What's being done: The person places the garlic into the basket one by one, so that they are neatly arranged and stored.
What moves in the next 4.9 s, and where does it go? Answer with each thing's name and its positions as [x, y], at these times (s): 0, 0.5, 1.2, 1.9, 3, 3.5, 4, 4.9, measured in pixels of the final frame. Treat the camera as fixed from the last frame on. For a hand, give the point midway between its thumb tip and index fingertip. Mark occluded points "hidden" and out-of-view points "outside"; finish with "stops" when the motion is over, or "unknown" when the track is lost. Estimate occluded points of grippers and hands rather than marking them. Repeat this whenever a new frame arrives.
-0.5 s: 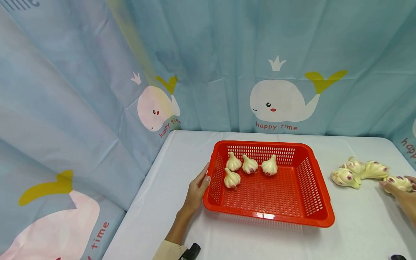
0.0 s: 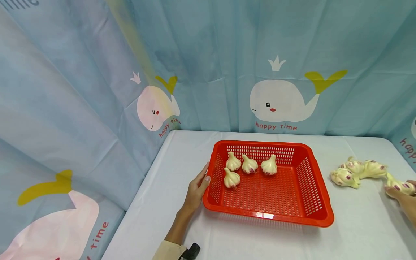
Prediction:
white garlic bulb: [399, 188] [402, 181] [379, 166] [355, 156] [327, 140] [313, 134] [297, 133] [280, 139]
right hand: [397, 181] [406, 178] [379, 162] [355, 154] [330, 141] [314, 134] [299, 132] [279, 137]

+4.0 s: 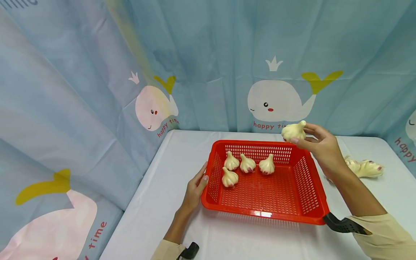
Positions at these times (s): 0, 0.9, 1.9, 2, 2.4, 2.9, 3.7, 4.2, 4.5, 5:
white garlic bulb: [294, 132] [277, 138] [261, 149] [259, 150] [254, 157] [248, 166] [246, 176] stops
right hand: [296, 131] [276, 136] [259, 147] [258, 149] [252, 157] [247, 166] [244, 176] [245, 178] [245, 179] [246, 174]

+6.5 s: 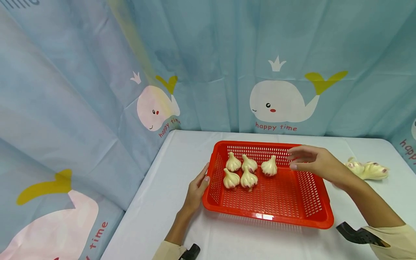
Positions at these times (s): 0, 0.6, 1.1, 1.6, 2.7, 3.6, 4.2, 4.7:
white garlic bulb: [342, 178] [342, 178] [342, 178] [342, 178] [342, 178] [345, 180] [348, 178] [350, 172]
right hand: [287, 160] [315, 161] [330, 167] [346, 170] [346, 174] [347, 177] [347, 172] [349, 168]

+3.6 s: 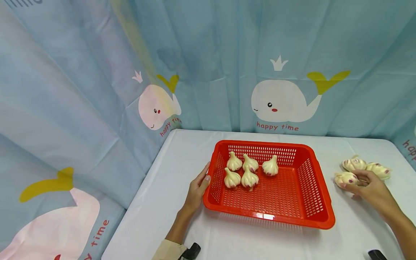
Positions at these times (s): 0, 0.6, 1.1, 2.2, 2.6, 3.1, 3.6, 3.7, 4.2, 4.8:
white garlic bulb: [346, 180] [350, 178] [351, 173] [348, 165] [343, 161] [336, 155] [327, 146] [324, 145] [310, 138] [298, 136]
right hand: [349, 177] [349, 172] [351, 168] [346, 163] [343, 159] [336, 155] [328, 146] [326, 144] [311, 138] [298, 135]

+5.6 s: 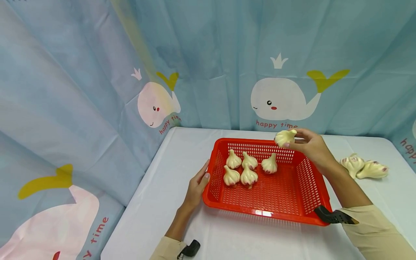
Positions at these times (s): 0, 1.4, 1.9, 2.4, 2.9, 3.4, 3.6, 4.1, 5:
white garlic bulb: [285, 138] [271, 159] [269, 168] [270, 174] [271, 178] [270, 181] [270, 182] [268, 187] [268, 187]
right hand: [283, 137] [269, 158] [267, 168] [267, 174] [269, 178] [267, 182] [267, 182] [269, 178] [283, 161]

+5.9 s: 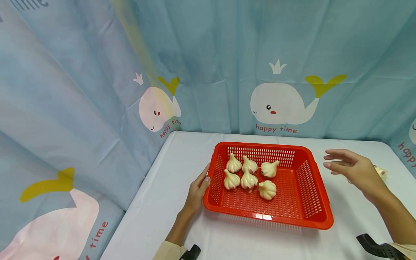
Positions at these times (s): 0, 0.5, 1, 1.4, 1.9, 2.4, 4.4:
right hand: [324, 159] [349, 160] [375, 166] [387, 171] [387, 171] [381, 170] unknown

